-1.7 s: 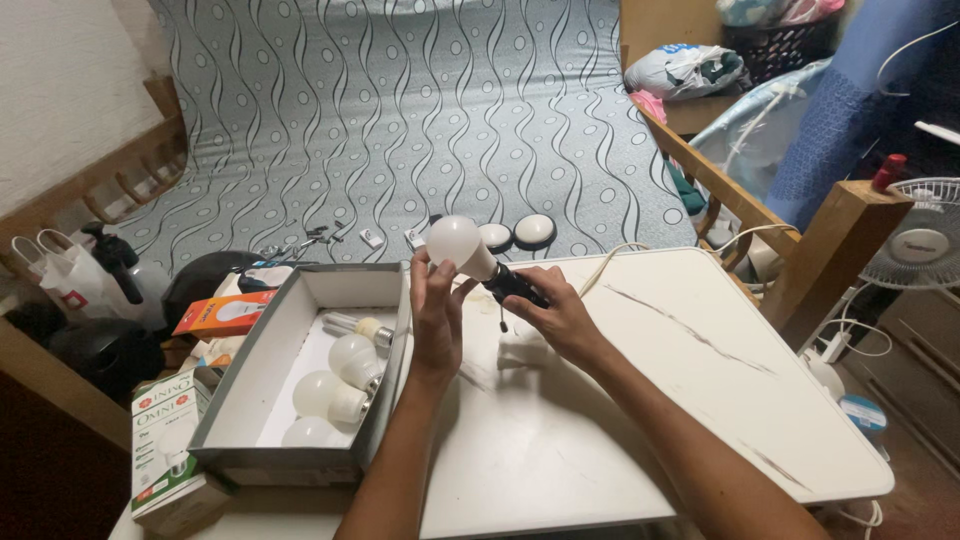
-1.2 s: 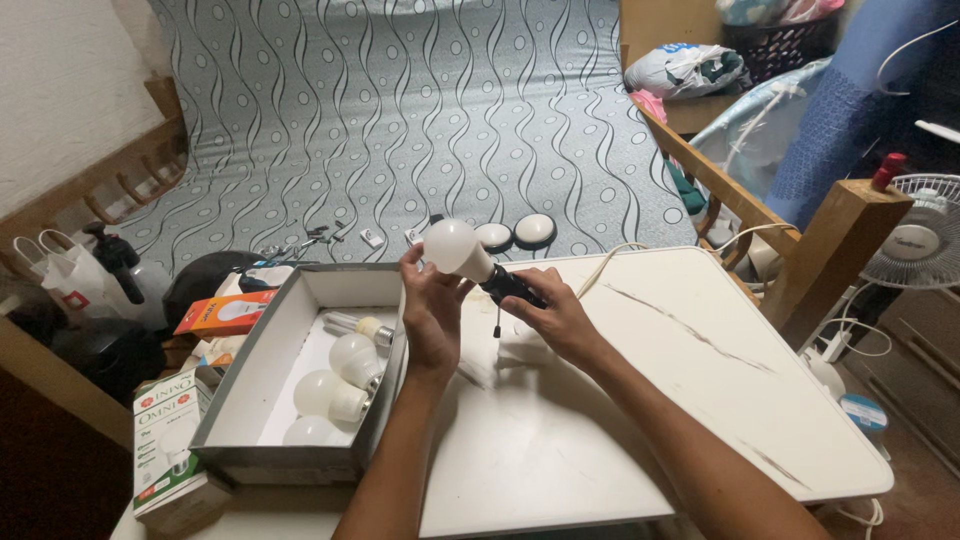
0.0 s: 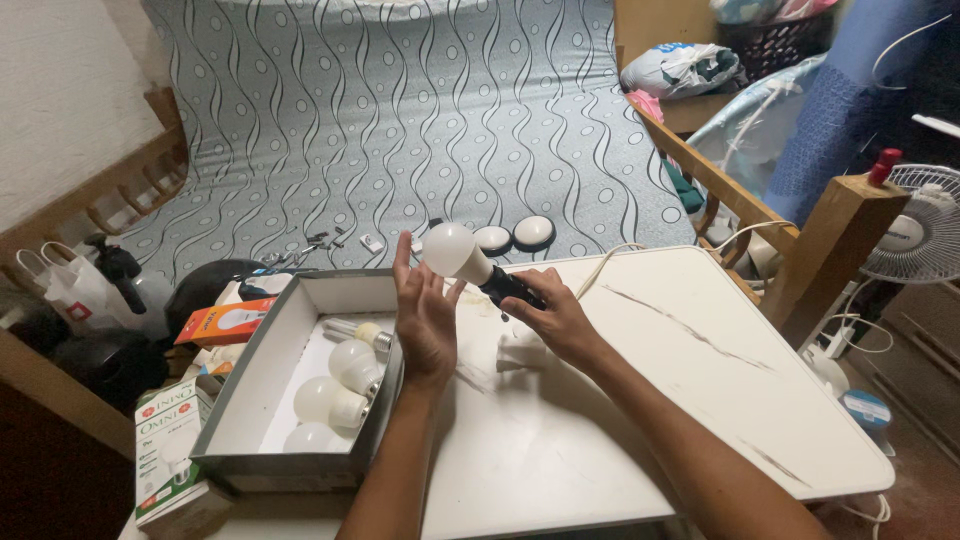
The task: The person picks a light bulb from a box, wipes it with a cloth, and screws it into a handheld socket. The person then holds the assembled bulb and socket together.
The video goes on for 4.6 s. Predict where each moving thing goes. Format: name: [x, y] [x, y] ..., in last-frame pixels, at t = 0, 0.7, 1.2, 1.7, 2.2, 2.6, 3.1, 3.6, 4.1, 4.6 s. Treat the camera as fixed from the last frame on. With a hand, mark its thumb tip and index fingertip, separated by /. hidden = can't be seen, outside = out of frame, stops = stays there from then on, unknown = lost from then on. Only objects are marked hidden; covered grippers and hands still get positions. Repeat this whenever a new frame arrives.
white LED light bulb: [453, 252] [454, 254] [456, 255] [459, 252] [458, 249] [458, 257] [493, 231] [553, 217] [454, 247] [476, 232]
black corded bulb socket: [510, 289] [510, 289] [511, 289] [514, 288] [512, 285] [512, 294] [545, 274] [567, 268] [501, 292] [484, 316]
left hand: [415, 274]/[403, 236] [425, 272]/[410, 237] [445, 269]/[426, 247] [427, 276]/[427, 245] [444, 272]/[430, 243] [458, 268]/[448, 244] [467, 279]/[454, 261] [466, 277]/[480, 281] [475, 277]/[496, 268] [456, 271]/[497, 274]
right hand: [501, 305]/[499, 287] [502, 303]/[500, 285] [500, 304]/[498, 286] [503, 299]/[501, 285] [506, 299]/[503, 285] [512, 296]/[511, 310] [525, 291]/[548, 259] [540, 277]/[569, 254] [501, 306]/[505, 284] [558, 245]/[539, 235]

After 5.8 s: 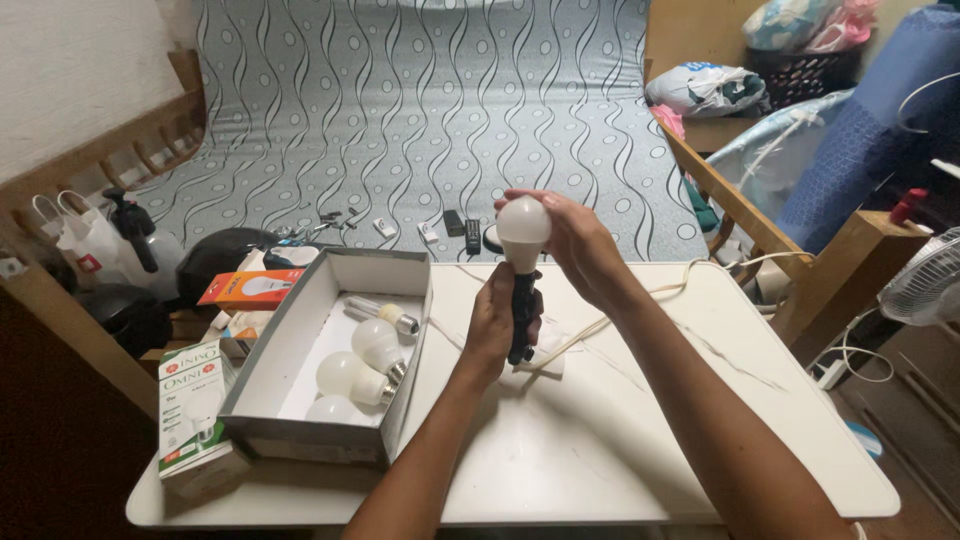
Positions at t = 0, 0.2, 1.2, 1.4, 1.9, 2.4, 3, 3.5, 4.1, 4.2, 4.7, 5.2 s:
white LED light bulb: [523, 229] [523, 231] [505, 228] [520, 215] [522, 213] [529, 215] [524, 220] [482, 214] [426, 216] [425, 216] [450, 211] [477, 214]
black corded bulb socket: [522, 312] [522, 311] [524, 304] [530, 297] [522, 298] [529, 299] [523, 307] [500, 296] [471, 285] [470, 286] [495, 301] [521, 318]
small white wiping cloth: [545, 359] [545, 359] [545, 359] [545, 359] [545, 359] [545, 359] [545, 359] [545, 359] [523, 342] [532, 333] [462, 241] hidden
left hand: [501, 265]/[535, 279] [500, 266]/[536, 276] [502, 269]/[534, 278] [521, 276]/[538, 272] [519, 272]/[529, 273] [535, 280]/[531, 278] [516, 269]/[529, 282] [475, 258]/[505, 276] [447, 259]/[472, 267] [445, 260]/[470, 267] [472, 269]/[480, 242] [489, 269]/[514, 268]
right hand: [548, 198]/[509, 197] [545, 197]/[498, 215] [532, 251]/[507, 255] [554, 219]/[546, 216] [547, 230]/[529, 217] [543, 243]/[520, 238] [526, 253]/[523, 241] [529, 256]/[533, 250] [541, 342]/[543, 337] [547, 324]/[548, 320] [472, 245]/[480, 231] [501, 195]/[528, 144]

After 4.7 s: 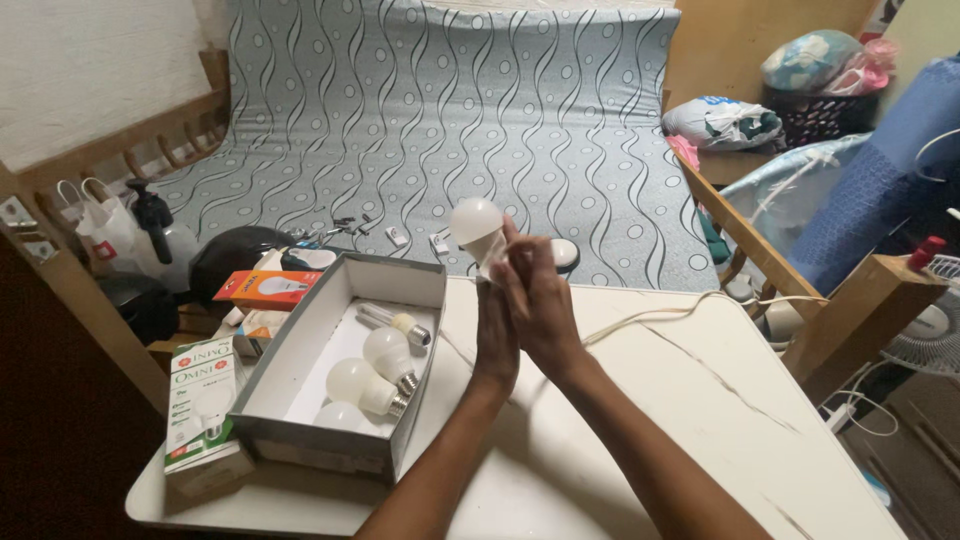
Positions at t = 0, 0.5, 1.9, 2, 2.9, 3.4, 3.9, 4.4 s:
white LED light bulb: [478, 226] [505, 231] [540, 248] [542, 248] [561, 255] [570, 258] [559, 251] [515, 240]
black corded bulb socket: [515, 318] [539, 336] [554, 333] [554, 331] [556, 329] [556, 331] [557, 330] [539, 321]
left hand: [495, 285]/[503, 258] [512, 286]/[535, 287] [552, 293]/[558, 310] [558, 298]/[560, 318] [557, 301]/[561, 318] [555, 303]/[563, 315] [555, 298]/[563, 312] [518, 287]/[540, 296]
right hand: [499, 261]/[507, 247] [533, 215]/[560, 167] [546, 221]/[532, 201] [528, 224]/[534, 227] [525, 231]/[526, 236] [581, 209]/[514, 228] [562, 176]/[516, 215] [548, 272]/[527, 255]

